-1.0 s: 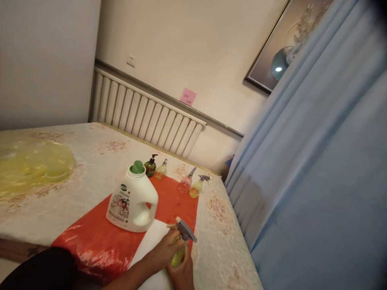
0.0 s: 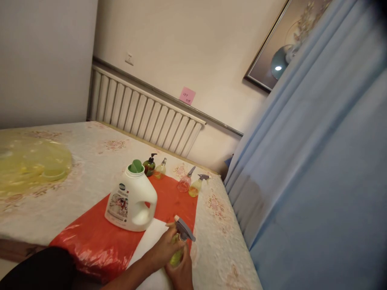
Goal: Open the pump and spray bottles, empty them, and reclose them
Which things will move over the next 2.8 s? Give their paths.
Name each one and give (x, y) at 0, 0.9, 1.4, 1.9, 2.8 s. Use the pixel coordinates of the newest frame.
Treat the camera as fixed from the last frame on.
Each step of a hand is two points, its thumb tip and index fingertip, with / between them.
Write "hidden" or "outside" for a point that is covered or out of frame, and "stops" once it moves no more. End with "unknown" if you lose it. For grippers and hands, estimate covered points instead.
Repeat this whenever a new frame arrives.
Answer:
grey trigger spray head with pink collar: (184, 229) (185, 228) (186, 227) (185, 227) (179, 204)
right hand: (167, 254)/(179, 236) (167, 254)/(179, 235) (168, 254)/(178, 234) (168, 256)/(179, 235) (169, 263)/(180, 236)

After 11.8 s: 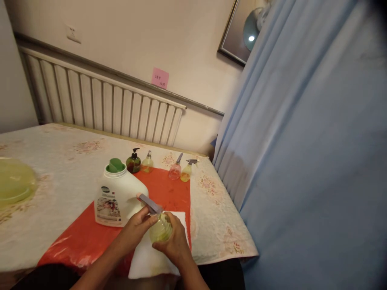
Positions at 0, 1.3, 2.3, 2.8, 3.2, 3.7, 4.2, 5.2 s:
ribbed translucent yellow spray bottle: (161, 230) (163, 231) (168, 240) (160, 236) (161, 238) stops
grey trigger spray head with pink collar: (151, 205) (154, 208) (154, 207) (143, 205) (141, 206) (138, 208) (140, 208) (139, 211)
left hand: (159, 214)/(163, 208) (161, 220)/(164, 213) (164, 213)/(165, 214) (150, 210)/(154, 208) (150, 212)/(153, 211) (146, 213)/(150, 212) (149, 216)/(153, 213) (151, 217)/(155, 215)
right hand: (155, 248)/(163, 215) (156, 250)/(164, 218) (185, 225)/(169, 231) (171, 238)/(173, 227) (182, 228)/(164, 236) (159, 251)/(169, 231) (181, 228)/(160, 239) (175, 234)/(171, 232)

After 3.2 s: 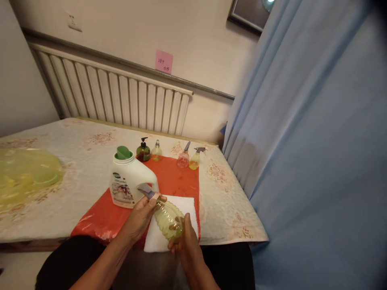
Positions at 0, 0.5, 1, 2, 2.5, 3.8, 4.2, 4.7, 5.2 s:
ribbed translucent yellow spray bottle: (169, 220) (167, 221) (170, 222) (169, 221) (168, 223) (167, 225) (166, 229) stops
grey trigger spray head with pink collar: (148, 191) (145, 192) (147, 193) (147, 195) (144, 196) (143, 200) stops
left hand: (157, 197)/(160, 196) (153, 197)/(157, 196) (155, 200)/(160, 198) (158, 201)/(162, 200) (152, 203)/(158, 200) (152, 204)/(157, 204) (152, 208)/(158, 206) (150, 205)/(155, 204) (153, 207)/(157, 205)
right hand: (189, 212)/(173, 218) (168, 231)/(177, 214) (188, 212)/(169, 221) (182, 217)/(179, 215) (184, 219)/(170, 225) (167, 236)/(178, 218) (183, 221)/(160, 238) (164, 242)/(177, 217) (181, 221)/(171, 224)

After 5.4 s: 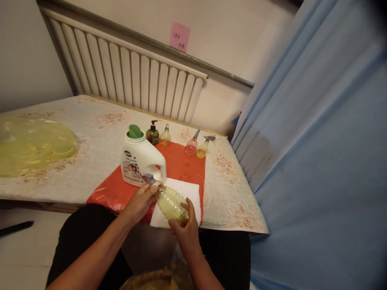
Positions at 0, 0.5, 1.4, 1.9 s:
grey trigger spray head with pink collar: (151, 180) (151, 178) (161, 172) (178, 176)
left hand: (158, 185)/(162, 185) (158, 185)/(163, 186) (169, 213)/(174, 189) (183, 216)/(181, 187)
right hand: (170, 218)/(187, 198) (181, 209)/(167, 213) (188, 207)/(166, 213) (177, 217)/(185, 193)

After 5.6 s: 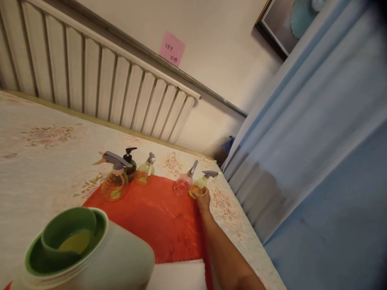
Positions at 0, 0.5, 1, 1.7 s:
yellow spray bottle with grey and cream trigger: (199, 187) (206, 186) (218, 225) outside
right hand: (193, 190)/(201, 186) (207, 183)/(209, 183) (213, 231)/(220, 214) outside

